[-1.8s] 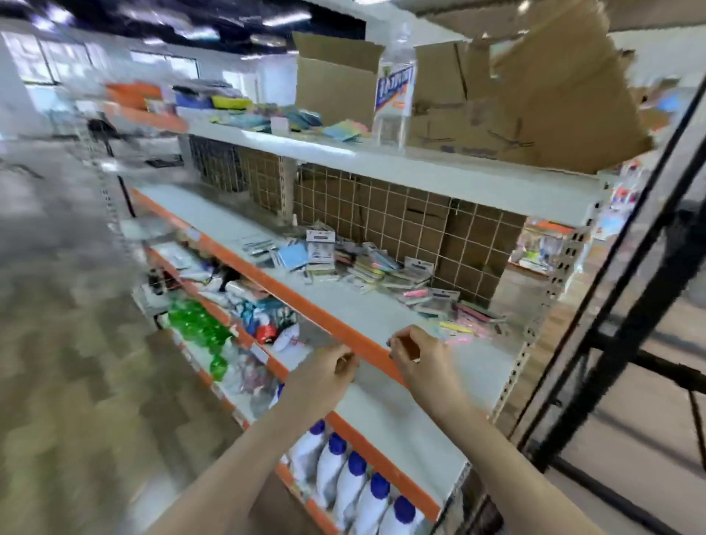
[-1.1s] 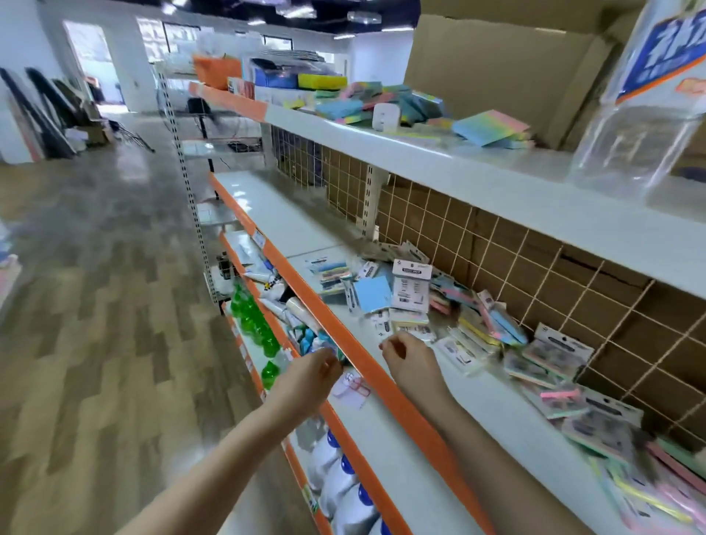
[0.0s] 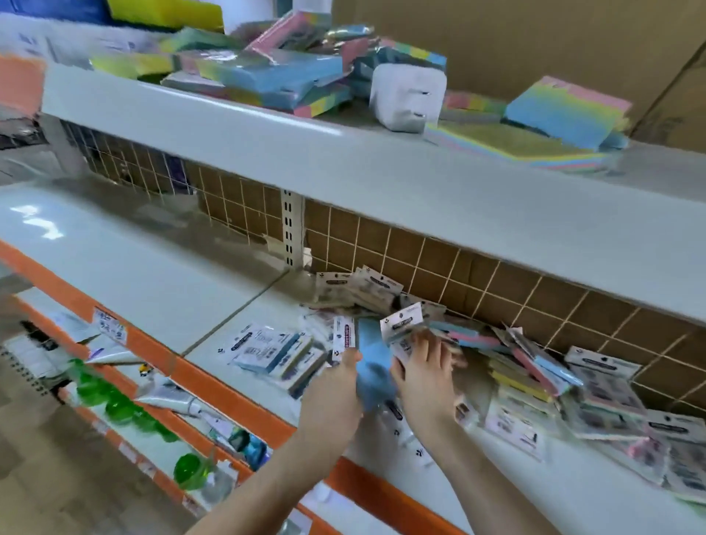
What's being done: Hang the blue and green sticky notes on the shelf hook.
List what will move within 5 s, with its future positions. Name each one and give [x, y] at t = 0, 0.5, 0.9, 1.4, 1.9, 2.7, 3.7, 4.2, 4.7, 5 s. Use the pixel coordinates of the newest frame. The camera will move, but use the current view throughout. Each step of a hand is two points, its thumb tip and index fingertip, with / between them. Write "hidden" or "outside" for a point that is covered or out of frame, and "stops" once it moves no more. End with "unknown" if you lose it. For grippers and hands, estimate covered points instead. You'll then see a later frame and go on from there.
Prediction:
blue sticky note pack: [372, 370] [375, 361] [377, 365] [462, 385] outside hidden hidden hidden hidden hidden
green sticky note pack: [405, 334] [423, 341] [446, 345] [598, 435] hidden hidden hidden hidden hidden hidden
left hand: [345, 381]/[357, 349] [345, 359]/[355, 355] [355, 365]/[368, 348] [442, 362]/[458, 350] outside unknown
right hand: [399, 377]/[422, 353] [421, 359]/[425, 350] [459, 349]/[456, 346] [666, 446]/[641, 425] unknown

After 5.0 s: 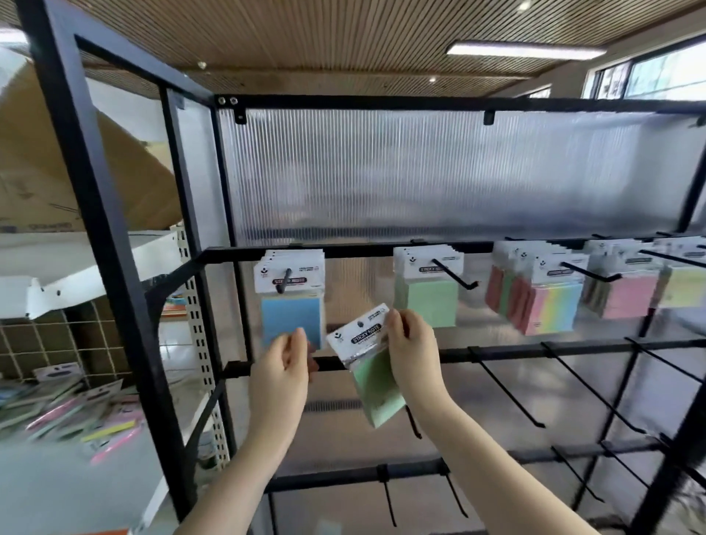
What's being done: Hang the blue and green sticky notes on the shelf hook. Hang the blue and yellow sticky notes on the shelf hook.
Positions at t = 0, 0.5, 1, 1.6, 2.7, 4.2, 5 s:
green sticky note pack: [374, 372] [459, 354] [462, 334] [434, 295] [432, 302] stops
left hand: [299, 326]/[313, 353] [449, 297]/[440, 326] [460, 285]/[453, 290] [417, 278]/[400, 279] [232, 444]/[244, 464] outside outside
right hand: [393, 310]/[387, 335] [477, 293]/[484, 314] [477, 282]/[487, 302] [454, 281]/[459, 281] [256, 415]/[247, 432] outside outside

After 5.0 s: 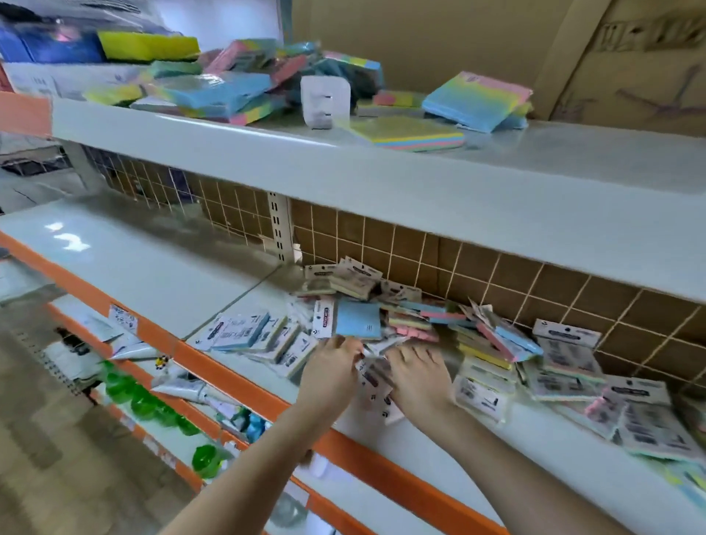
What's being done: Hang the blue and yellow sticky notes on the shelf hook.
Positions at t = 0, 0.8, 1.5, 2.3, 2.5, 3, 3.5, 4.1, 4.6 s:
blue sticky note pack: [352, 320] [360, 332] [362, 331] [616, 515] outside hidden hidden hidden hidden
yellow sticky note pack: [378, 377] [384, 378] [435, 374] outside outside hidden hidden hidden hidden
left hand: [349, 358]/[358, 343] [346, 362]/[348, 337] [358, 350]/[353, 329] [545, 509]/[587, 497] outside unknown
right hand: [396, 375]/[389, 345] [397, 406]/[389, 361] [454, 363]/[458, 400] [659, 501]/[618, 490] outside unknown

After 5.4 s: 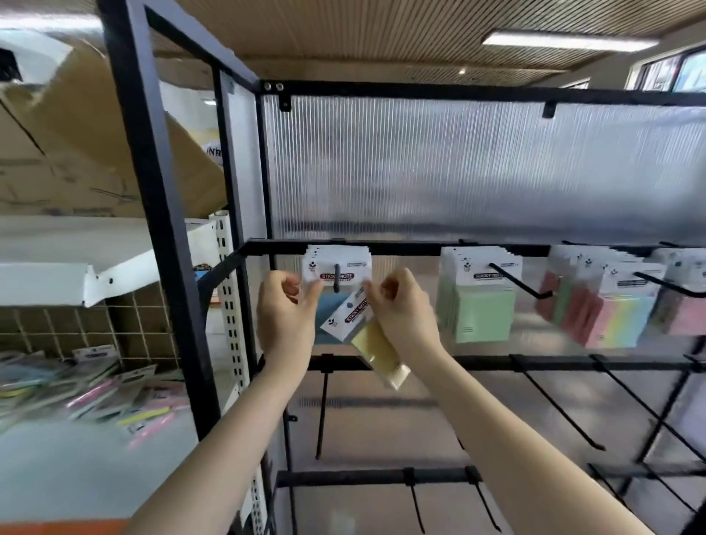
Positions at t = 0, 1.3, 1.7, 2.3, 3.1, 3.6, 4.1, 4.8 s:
yellow sticky note pack: [373, 341] outside outside outside outside outside outside hidden
left hand: [318, 278]/[299, 281] outside outside outside outside outside outside [482, 461]/[483, 461]
right hand: [366, 274]/[383, 288] outside outside outside outside outside outside [529, 412]/[515, 417]

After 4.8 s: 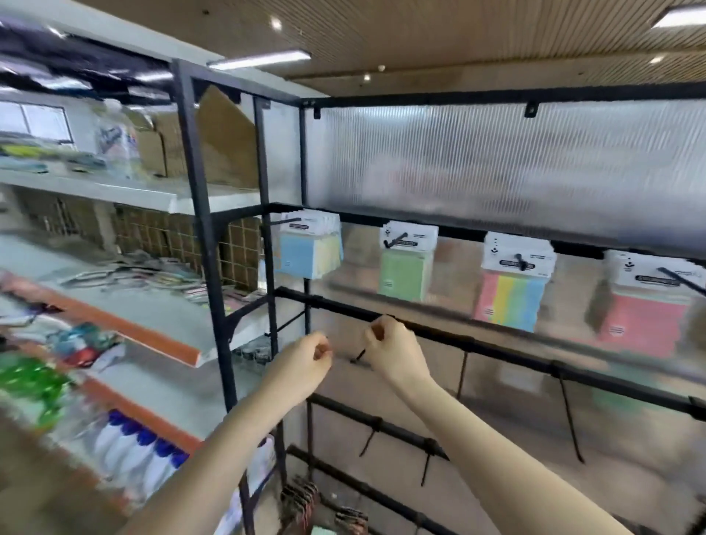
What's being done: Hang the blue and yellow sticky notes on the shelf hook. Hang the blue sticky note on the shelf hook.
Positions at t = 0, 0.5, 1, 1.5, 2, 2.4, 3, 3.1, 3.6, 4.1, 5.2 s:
blue sticky note pack: hidden hidden hidden hidden hidden hidden hidden hidden hidden [114, 264] [101, 269]
left hand: [329, 350]/[332, 351] [150, 382]/[160, 384] [111, 327]/[122, 330] [75, 325]/[86, 328] [34, 297]/[39, 302] [28, 286]/[34, 290] [54, 264]/[56, 261] [62, 265]/[62, 261] [84, 268]/[91, 265] [82, 272]/[94, 265] [111, 263]/[112, 264]
right hand: [367, 328]/[366, 334] [195, 346]/[201, 356] [139, 314]/[145, 320] [109, 312]/[118, 316] [73, 293]/[79, 296] [65, 285]/[73, 288] [102, 256]/[110, 257] [105, 254]/[115, 252] [107, 260]/[127, 255] [106, 273]/[116, 264] [105, 271]/[101, 267]

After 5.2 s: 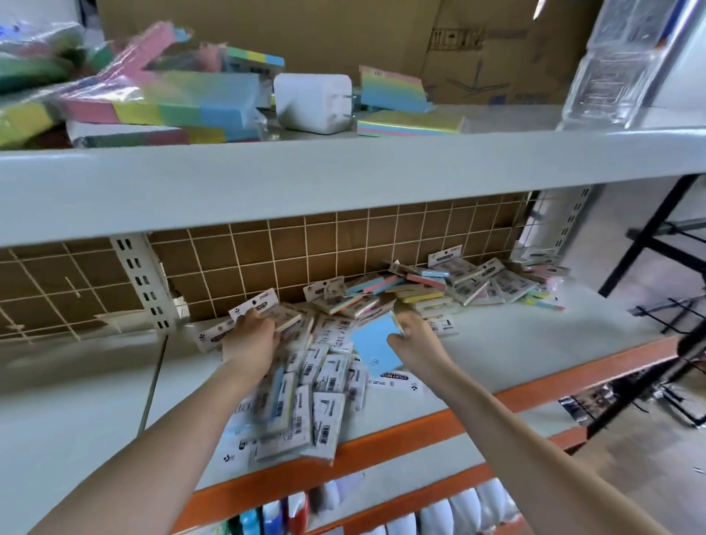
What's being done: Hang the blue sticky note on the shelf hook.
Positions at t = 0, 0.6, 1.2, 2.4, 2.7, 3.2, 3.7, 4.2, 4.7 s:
blue sticky note pack: [268, 315] [396, 291] outside outside outside outside outside outside outside
blue sticky note pack: [377, 341] [453, 310] outside outside outside outside outside outside outside
left hand: [275, 331]/[267, 331] [385, 309]/[389, 304] outside outside outside outside outside outside outside
right hand: [395, 337]/[393, 335] [466, 297]/[440, 299] outside outside outside outside outside outside outside

